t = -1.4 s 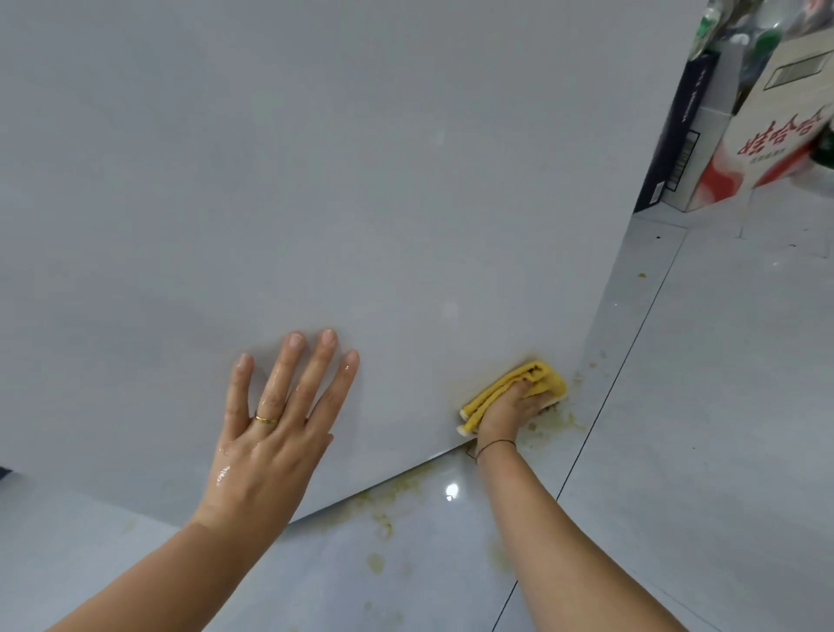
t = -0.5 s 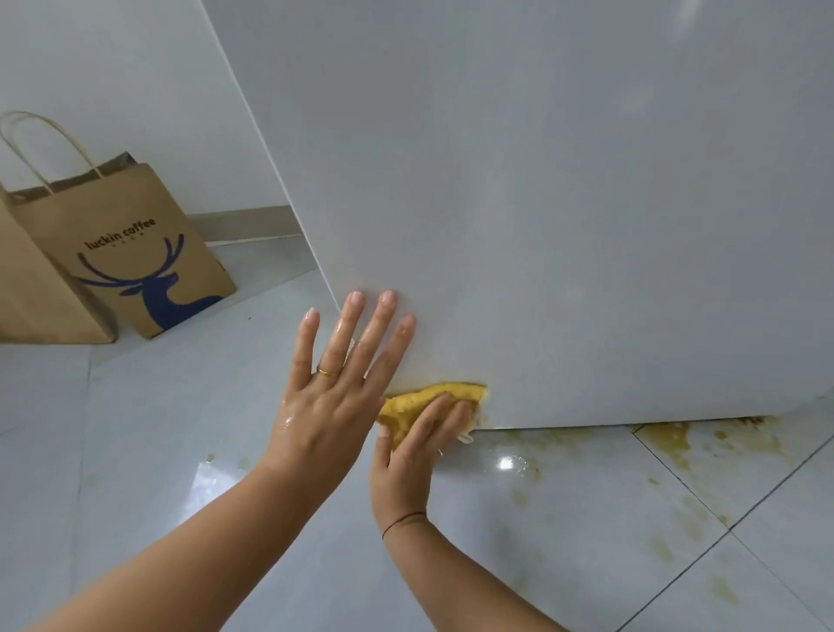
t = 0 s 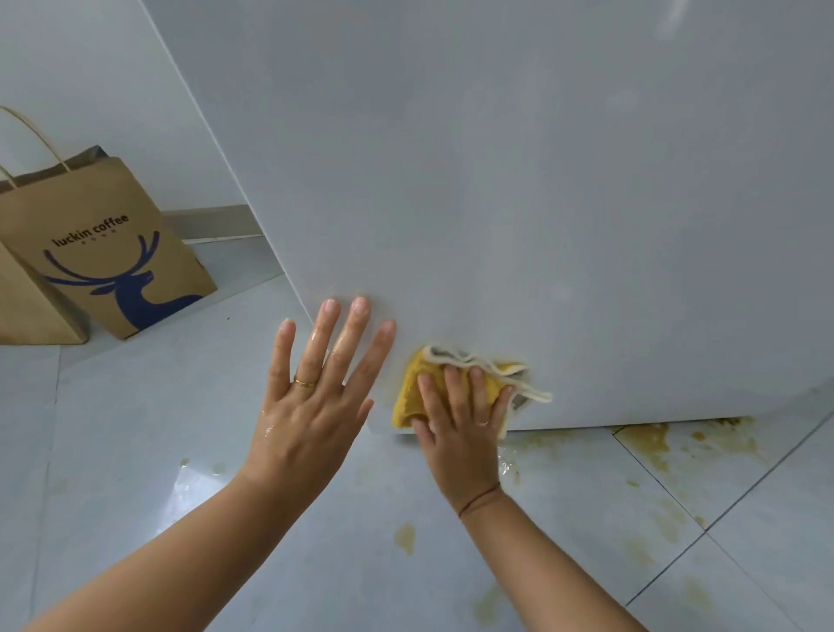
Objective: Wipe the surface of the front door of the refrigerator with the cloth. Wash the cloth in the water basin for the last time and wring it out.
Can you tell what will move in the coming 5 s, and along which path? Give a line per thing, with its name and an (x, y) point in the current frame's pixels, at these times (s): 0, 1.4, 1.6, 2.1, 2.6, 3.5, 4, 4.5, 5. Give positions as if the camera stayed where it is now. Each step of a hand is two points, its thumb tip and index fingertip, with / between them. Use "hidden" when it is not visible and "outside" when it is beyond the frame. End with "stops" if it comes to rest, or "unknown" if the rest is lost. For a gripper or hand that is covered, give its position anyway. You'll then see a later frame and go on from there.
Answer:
yellow cleaning cloth: (459, 388) (437, 409) (521, 405) (823, 372) outside hidden hidden hidden hidden
left hand: (358, 382)/(379, 317) (321, 386)/(365, 321) (367, 374)/(421, 313) (481, 380)/(548, 328) (511, 343)/(628, 248) unknown
right hand: (413, 406)/(424, 368) (439, 423)/(399, 415) (529, 415)/(480, 407) (777, 376)/(823, 341) outside unknown

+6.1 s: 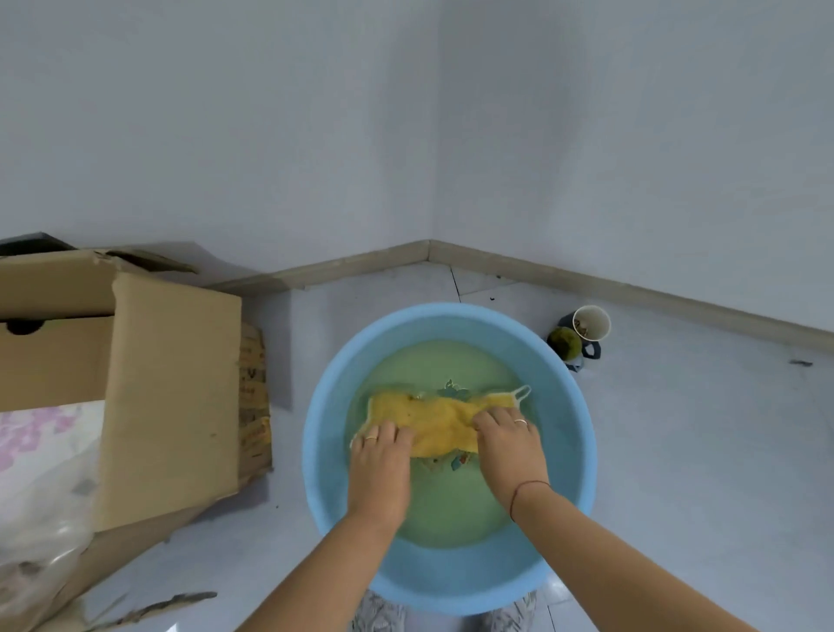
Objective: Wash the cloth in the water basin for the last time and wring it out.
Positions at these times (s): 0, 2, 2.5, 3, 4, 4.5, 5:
yellow cleaning cloth: (440, 422) (412, 426) (432, 426) (427, 438) (450, 459) (443, 445) (448, 432)
right hand: (479, 438)/(471, 415) (388, 428)/(395, 437) (455, 391)/(463, 390) (414, 457)/(408, 433) (426, 409)/(437, 432) (443, 414)/(446, 429) (434, 401)/(438, 386)

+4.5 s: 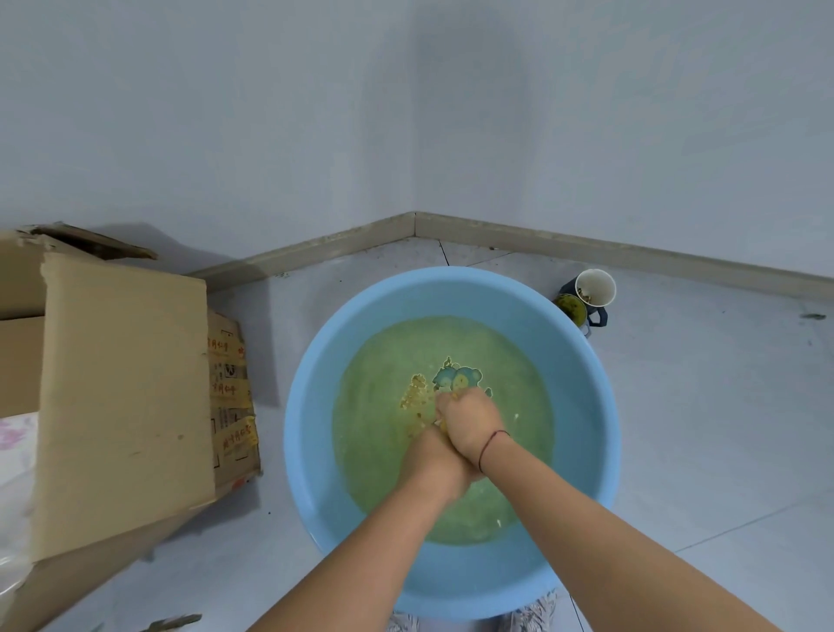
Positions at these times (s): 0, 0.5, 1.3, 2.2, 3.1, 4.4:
yellow cleaning cloth: (446, 427) (451, 411) (467, 351) (488, 363) (470, 352) (547, 362)
left hand: (475, 458)/(473, 455) (499, 437)/(454, 395) (454, 317)/(450, 314) (449, 359)/(445, 325) (404, 331)/(401, 358) (463, 359)/(508, 406)
right hand: (444, 393)/(449, 409) (433, 376)/(435, 360) (492, 334)/(479, 333) (523, 375)/(502, 327) (559, 335)/(525, 354) (571, 350)/(537, 332)

